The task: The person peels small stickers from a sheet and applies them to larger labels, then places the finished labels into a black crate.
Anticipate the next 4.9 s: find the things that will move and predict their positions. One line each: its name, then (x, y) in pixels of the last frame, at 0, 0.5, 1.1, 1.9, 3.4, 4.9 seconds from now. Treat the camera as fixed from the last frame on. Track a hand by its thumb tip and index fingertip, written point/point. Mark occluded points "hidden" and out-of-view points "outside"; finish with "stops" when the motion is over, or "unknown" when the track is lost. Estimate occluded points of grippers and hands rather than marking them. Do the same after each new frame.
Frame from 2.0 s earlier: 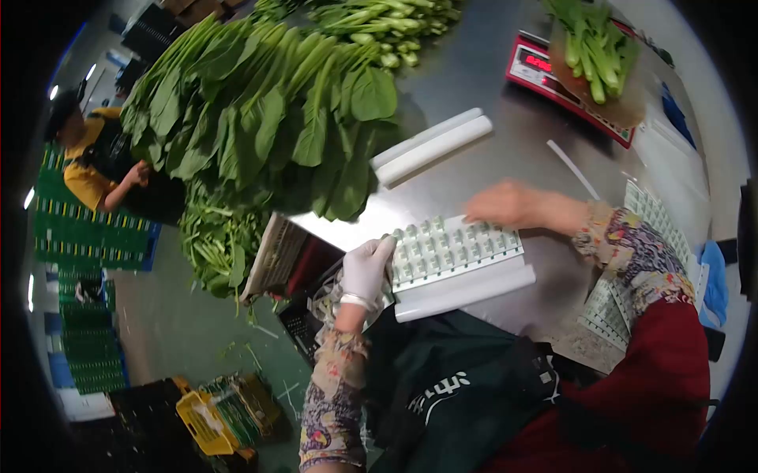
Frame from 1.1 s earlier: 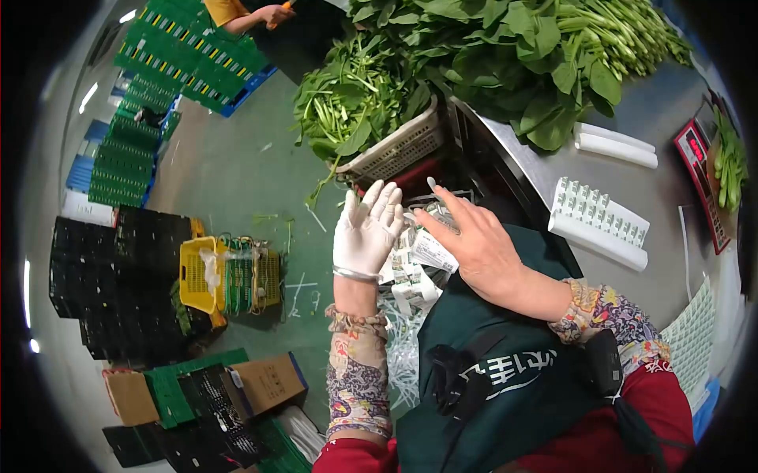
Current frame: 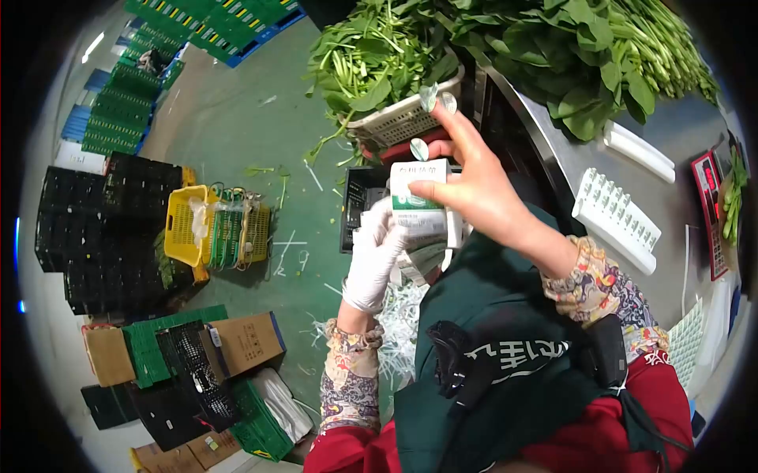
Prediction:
long strip of green and white labels: (419, 207) (395, 241) (395, 250) (404, 241) (480, 194) (529, 190)
small oval stickers: (434, 106) (368, 171) (381, 189) (397, 182) hidden hidden
left hand: (402, 221)/(410, 207) (376, 230)/(381, 225) (378, 235)/(390, 234) (388, 235)/(392, 226) (473, 199)/(461, 181) (598, 173)/(591, 176)
right hand: (416, 191)/(432, 111) (390, 238)/(376, 165) (396, 247)/(390, 195) (407, 244)/(409, 184) (608, 203)/(615, 180) (650, 179)/(649, 168)

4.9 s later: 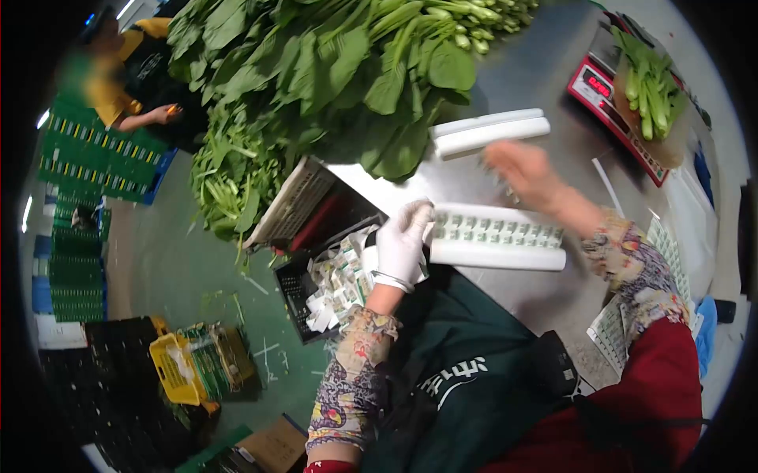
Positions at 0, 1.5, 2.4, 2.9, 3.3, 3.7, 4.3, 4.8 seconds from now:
sheet of small oval stickers: (497, 238) (497, 238) (497, 238) (497, 238) (497, 238) (497, 238) (497, 238) (482, 228)
long strip of green and white labels: (355, 274) (290, 355) (284, 353) (283, 350) (297, 355) (301, 342) (285, 345) (163, 306)
small oval stickers: (500, 180) (237, 287) (245, 295) (252, 296) (276, 327) (262, 292) hidden hidden
left hand: (424, 209)/(426, 209) (291, 362)/(298, 358) (287, 359)/(297, 356) (290, 361)/(296, 353) (282, 354)/(287, 345) (308, 361)/(314, 354) (260, 346)/(266, 339) (96, 297)/(102, 279)
right hand: (490, 172)/(483, 161) (260, 335)/(244, 285) (270, 341)/(256, 299) (275, 347)/(260, 303) (299, 365)/(284, 327) (275, 323)/(275, 298) (300, 337)/(322, 328) (485, 219)/(489, 198)

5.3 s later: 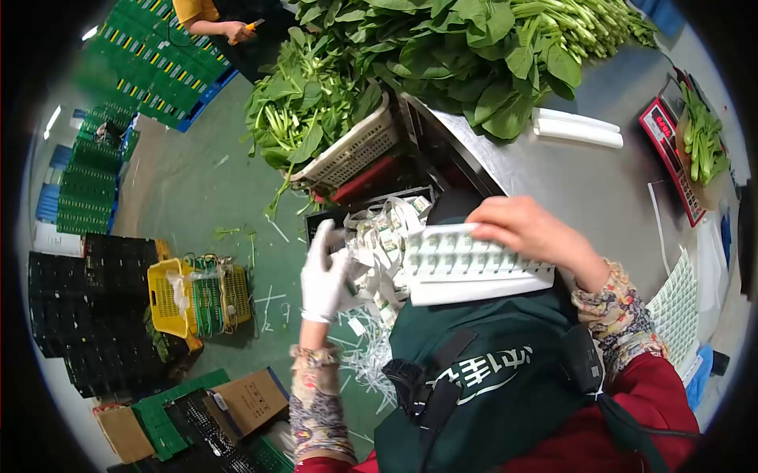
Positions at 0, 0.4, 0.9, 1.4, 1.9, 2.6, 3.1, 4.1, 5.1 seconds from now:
sheet of small oval stickers: (476, 264) (423, 270) (413, 266) (512, 256) (547, 235) (560, 192) stops
long strip of green and white labels: (373, 258) (376, 226) (381, 219) (415, 207) (442, 209) (440, 231) (377, 277) (353, 285) (351, 289)
small oval stickers: hidden hidden hidden hidden hidden (545, 170) (365, 186) (341, 204) (342, 230)
left hand: (344, 253)/(327, 226) (349, 260)/(350, 254) (340, 262)/(342, 255) (421, 230)/(421, 229) (487, 200)/(488, 198) (402, 180)/(407, 163) (350, 292)/(358, 292) (346, 294)/(356, 295) (340, 281)/(346, 277)
right hand: (479, 235)/(475, 225) (472, 209)/(471, 172) (472, 243)/(458, 212) (575, 212)/(577, 232) (566, 195)/(566, 180) (553, 216)/(549, 169) (396, 234)/(358, 212) (359, 277)/(345, 204) (356, 292)/(348, 233)

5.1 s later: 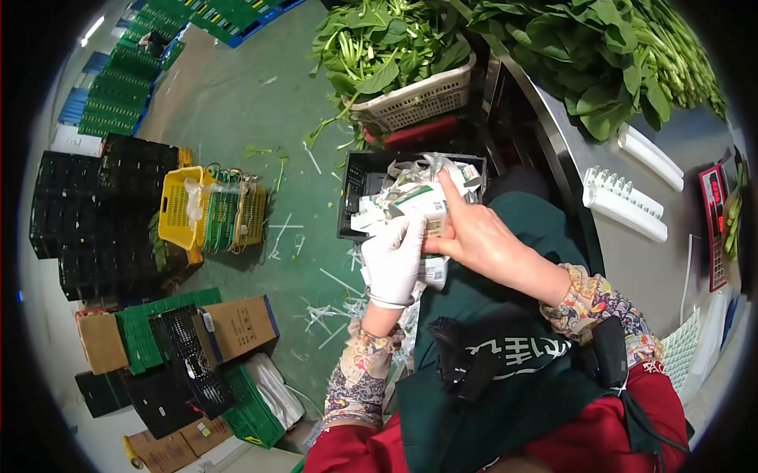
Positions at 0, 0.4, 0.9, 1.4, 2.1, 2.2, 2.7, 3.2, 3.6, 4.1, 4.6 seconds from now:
long strip of green and white labels: (426, 232) (422, 247) (431, 238) (441, 227) (448, 212) (439, 214) (494, 187) (523, 177) (540, 200) (446, 238) (447, 221)
small oval stickers: (436, 166) (460, 210) (438, 199) (477, 120) hidden hidden hidden hidden hidden hidden hidden
small oval stickers: hidden hidden hidden hidden hidden hidden hidden (663, 164) (571, 132) (489, 145) (456, 136)
left hand: (418, 220)/(422, 218) (398, 225)/(410, 226) (406, 222)/(406, 216) (439, 250)/(440, 232) (406, 195)/(424, 203) (408, 190)/(424, 200) (518, 185)/(512, 160) (583, 176)/(581, 166) (521, 145)/(514, 127) (424, 222)/(437, 226) (422, 210)/(433, 208)
right hand: (431, 237)/(441, 170) (435, 216)/(439, 209) (432, 237)/(439, 199) (451, 169)/(464, 138) (499, 211)/(505, 205) (574, 169)/(572, 161) (603, 188)/(609, 181) (660, 162)/(660, 151) (573, 211)/(567, 164) (492, 196)/(478, 157) (444, 215)/(451, 142)

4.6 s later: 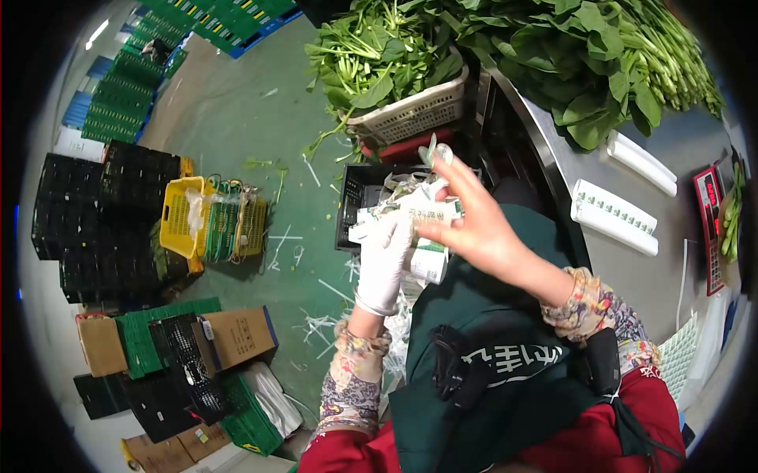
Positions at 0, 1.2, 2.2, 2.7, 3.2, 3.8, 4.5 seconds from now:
long strip of green and white labels: (429, 234) (416, 234) (471, 210) (392, 189) (464, 155) (437, 229) (419, 262)
small oval stickers: (436, 153) (413, 170) (570, 12) (568, 49) (556, 95) (472, 141) (422, 195)
left hand: (405, 223)/(417, 222) (395, 216)/(403, 212) (380, 370)/(376, 353) (241, 277)/(227, 261) (389, 287)/(386, 272) (426, 264)/(430, 253) (394, 250)/(402, 250)
right hand: (425, 229)/(431, 158) (420, 239)/(419, 170) (566, 34)/(573, 18) (560, 76)/(576, 48) (546, 130)/(559, 100) (465, 183)/(476, 140) (413, 266)/(419, 196)

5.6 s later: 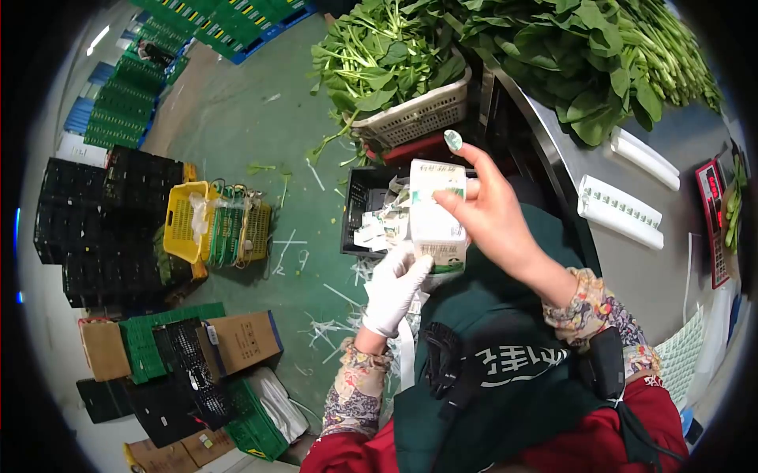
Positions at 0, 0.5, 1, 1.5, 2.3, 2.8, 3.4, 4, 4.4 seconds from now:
sheet of small oval stickers: (621, 212) (621, 212) (621, 212) (544, 251) (460, 213) (471, 227) (582, 247) (610, 231) (617, 231)
long strip of green and white labels: (438, 222) (430, 239) (398, 215) (461, 203) (411, 179) (450, 175) (498, 171) (513, 176) (516, 177)
left hand: (424, 252)/(428, 243) (413, 250)/(418, 251) (356, 200)/(372, 193) (449, 222)/(440, 182) (377, 212)/(379, 210) (373, 227)/(369, 210) (492, 198)/(492, 206) (571, 175)/(570, 185) (580, 177)/(579, 182)
right hand: (438, 202)/(451, 156) (432, 253)/(445, 259) (602, 191)/(607, 169) (526, 212)/(525, 203) (539, 190)/(533, 145) (536, 208)/(516, 181) (641, 217)/(640, 228) (626, 201)/(629, 197) (681, 181)/(673, 171)

